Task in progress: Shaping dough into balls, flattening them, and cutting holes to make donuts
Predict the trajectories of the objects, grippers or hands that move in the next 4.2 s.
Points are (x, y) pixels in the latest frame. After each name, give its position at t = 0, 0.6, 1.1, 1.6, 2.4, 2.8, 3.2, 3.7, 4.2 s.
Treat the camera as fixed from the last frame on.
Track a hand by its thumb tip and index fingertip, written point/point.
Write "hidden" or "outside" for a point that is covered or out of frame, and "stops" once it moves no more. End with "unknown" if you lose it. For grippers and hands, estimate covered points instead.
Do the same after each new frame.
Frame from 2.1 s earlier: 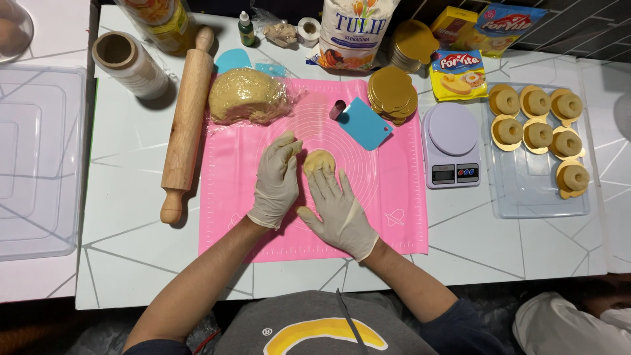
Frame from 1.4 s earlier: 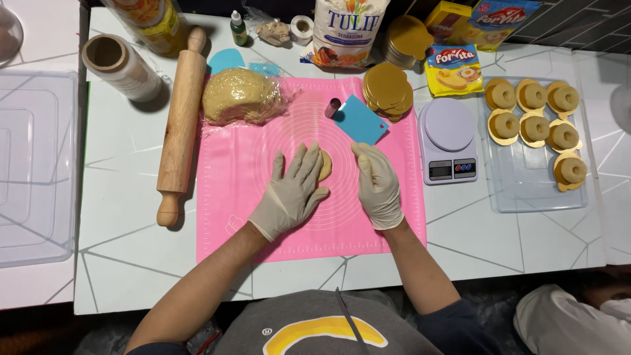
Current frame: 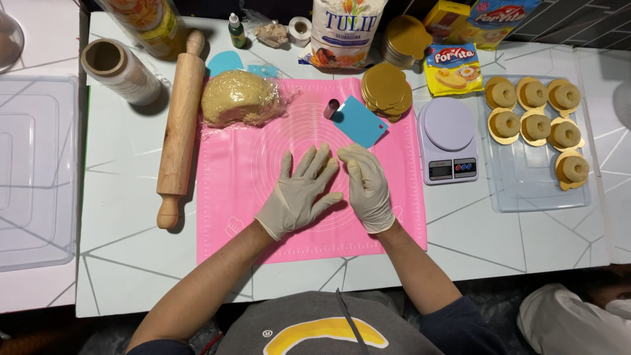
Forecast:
left hand: (342, 195)/(334, 162) (322, 176)/(313, 144) (303, 167)/(293, 142) (291, 166)/(292, 142) (289, 168)/(295, 141) (290, 167)/(295, 141) (290, 166)/(295, 141) (308, 172)/(311, 145) (336, 212)/(332, 166)
right hand: (353, 163)/(340, 154) (324, 173)/(325, 145) (313, 174)/(314, 145) (308, 177)/(307, 150) (310, 182)/(302, 159) (307, 196)/(304, 167) (303, 194)/(301, 165) (336, 172)/(337, 144) (355, 159)/(359, 138)

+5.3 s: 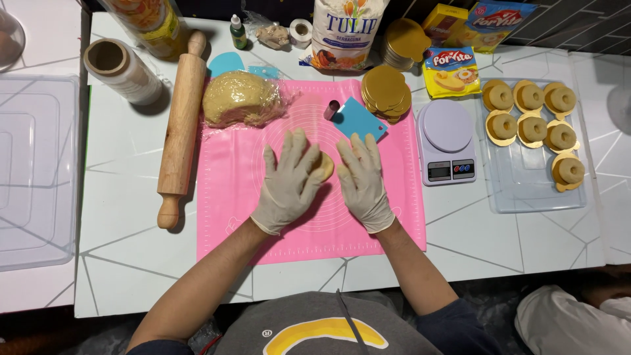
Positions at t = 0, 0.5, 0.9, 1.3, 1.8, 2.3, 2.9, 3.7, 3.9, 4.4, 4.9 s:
left hand: (325, 175)/(318, 146) (319, 180)/(318, 153) (316, 176)/(310, 149) (302, 167)/(290, 142) (304, 173)/(302, 146) (319, 181)/(309, 148) (274, 162)/(277, 130) (277, 161)/(287, 135) (277, 161)/(286, 136) (279, 159)/(289, 136) (305, 176)/(314, 151)
right hand: (339, 167)/(340, 145) (317, 176)/(321, 148) (314, 176)/(315, 149) (309, 177)/(311, 148) (318, 172)/(319, 144) (326, 174)/(331, 145) (312, 186)/(314, 154) (295, 190)/(297, 162) (301, 193)/(303, 162) (300, 198)/(301, 166) (302, 197)/(321, 157)

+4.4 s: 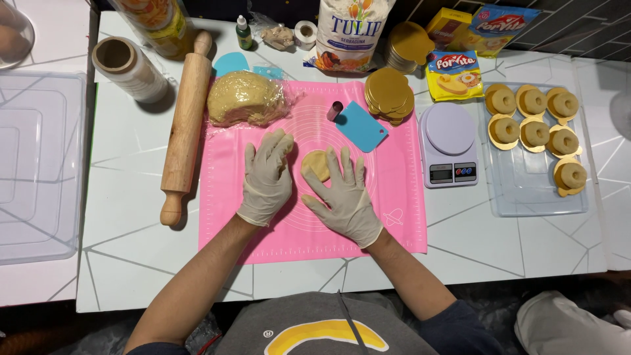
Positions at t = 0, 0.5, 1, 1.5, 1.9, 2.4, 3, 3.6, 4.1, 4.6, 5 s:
small metal tube cutter: (335, 110) (335, 110) (335, 110) (335, 110) (335, 110) (335, 110) (335, 110) (334, 112) (337, 149) (323, 162) (323, 162)
left hand: (282, 159)/(292, 136) (308, 176)/(317, 151) (327, 197)/(335, 165) (337, 210)/(336, 167) (342, 201)/(337, 162) (310, 166)/(302, 141) (313, 177)/(313, 151) (296, 176)/(303, 168) (299, 180)/(306, 172) (295, 177)/(306, 149) (297, 176)/(306, 150)
right hand: (302, 198)/(304, 167) (304, 197)/(324, 158) (337, 170)/(356, 142) (343, 167)/(354, 143) (341, 169)/(349, 145) (318, 177)/(326, 148) (318, 175)/(321, 146) (324, 121)/(329, 103) (326, 152)/(332, 138) (317, 169)/(320, 155) (320, 171)/(320, 153)

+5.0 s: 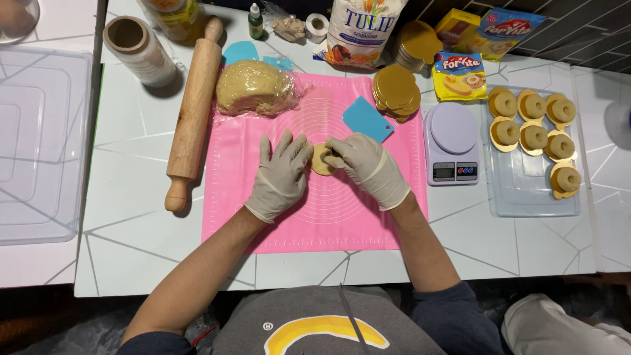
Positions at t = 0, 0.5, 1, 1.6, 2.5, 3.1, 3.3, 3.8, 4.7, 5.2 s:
left hand: (302, 168)/(313, 142) (301, 168)/(313, 143) (301, 166)/(312, 142) (318, 162)/(316, 150) (320, 167)/(324, 158) (318, 160)/(321, 149) (294, 144)/(301, 129) (318, 162)/(318, 138) (324, 165)/(311, 132) (320, 155)/(319, 141)
right hand: (327, 163)/(327, 145) (327, 164)/(324, 148) (338, 127)/(332, 110) (322, 151)/(319, 147) (322, 146)/(320, 149) (324, 146)/(326, 154) (332, 142)/(328, 148) (319, 163)/(321, 153) (342, 140)/(339, 130) (328, 149)/(324, 139)

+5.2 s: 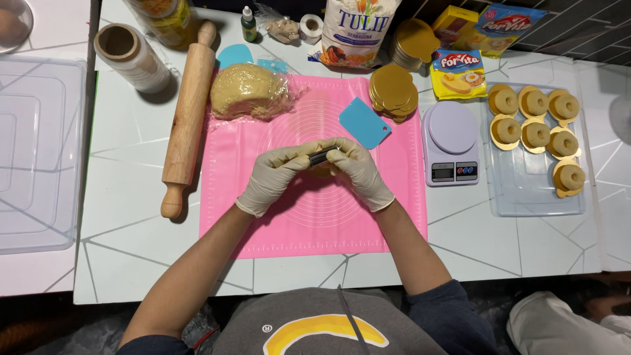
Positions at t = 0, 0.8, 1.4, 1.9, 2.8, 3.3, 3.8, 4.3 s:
small metal tube cutter: (319, 157) (341, 124) (333, 119) stops
round gold cake board: (391, 86) (391, 86) (391, 86) (392, 85) (333, 133) (266, 126) (281, 132) (293, 139)
left hand: (315, 157)/(314, 143) (256, 125)/(244, 125) (299, 150)/(297, 141) (300, 156)/(301, 147) (293, 157)/(305, 149) (262, 127)/(259, 115) (266, 139)/(269, 133) (272, 133)/(281, 123)
right hand: (324, 151)/(320, 141) (329, 131)/(342, 111) (394, 115)/(416, 110) (375, 112)/(413, 90) (342, 148)/(344, 139) (322, 157)/(327, 134) (315, 158)/(323, 142) (310, 161)/(315, 149)

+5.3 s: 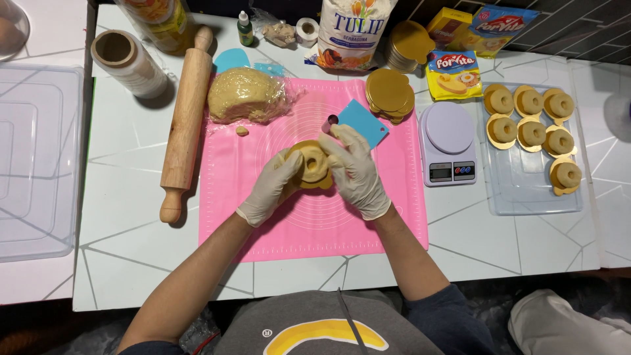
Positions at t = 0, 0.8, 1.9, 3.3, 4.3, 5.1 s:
small round of dough (donut): (312, 164) (307, 161) (300, 155) (548, 145) (542, 166) (539, 167)
round gold cake board: (309, 165) (303, 162) (299, 157) (542, 147) (538, 167) (536, 166)
left hand: (302, 152)/(310, 148) (298, 149)/(302, 147) (283, 145)/(289, 140) (287, 144)/(290, 145) (288, 143)/(282, 150) (285, 146)/(292, 139)
right hand: (331, 156)/(322, 136) (331, 163)/(329, 128) (309, 169)/(322, 129) (545, 166)/(542, 165) (556, 181)/(552, 173) (542, 159)/(530, 173)

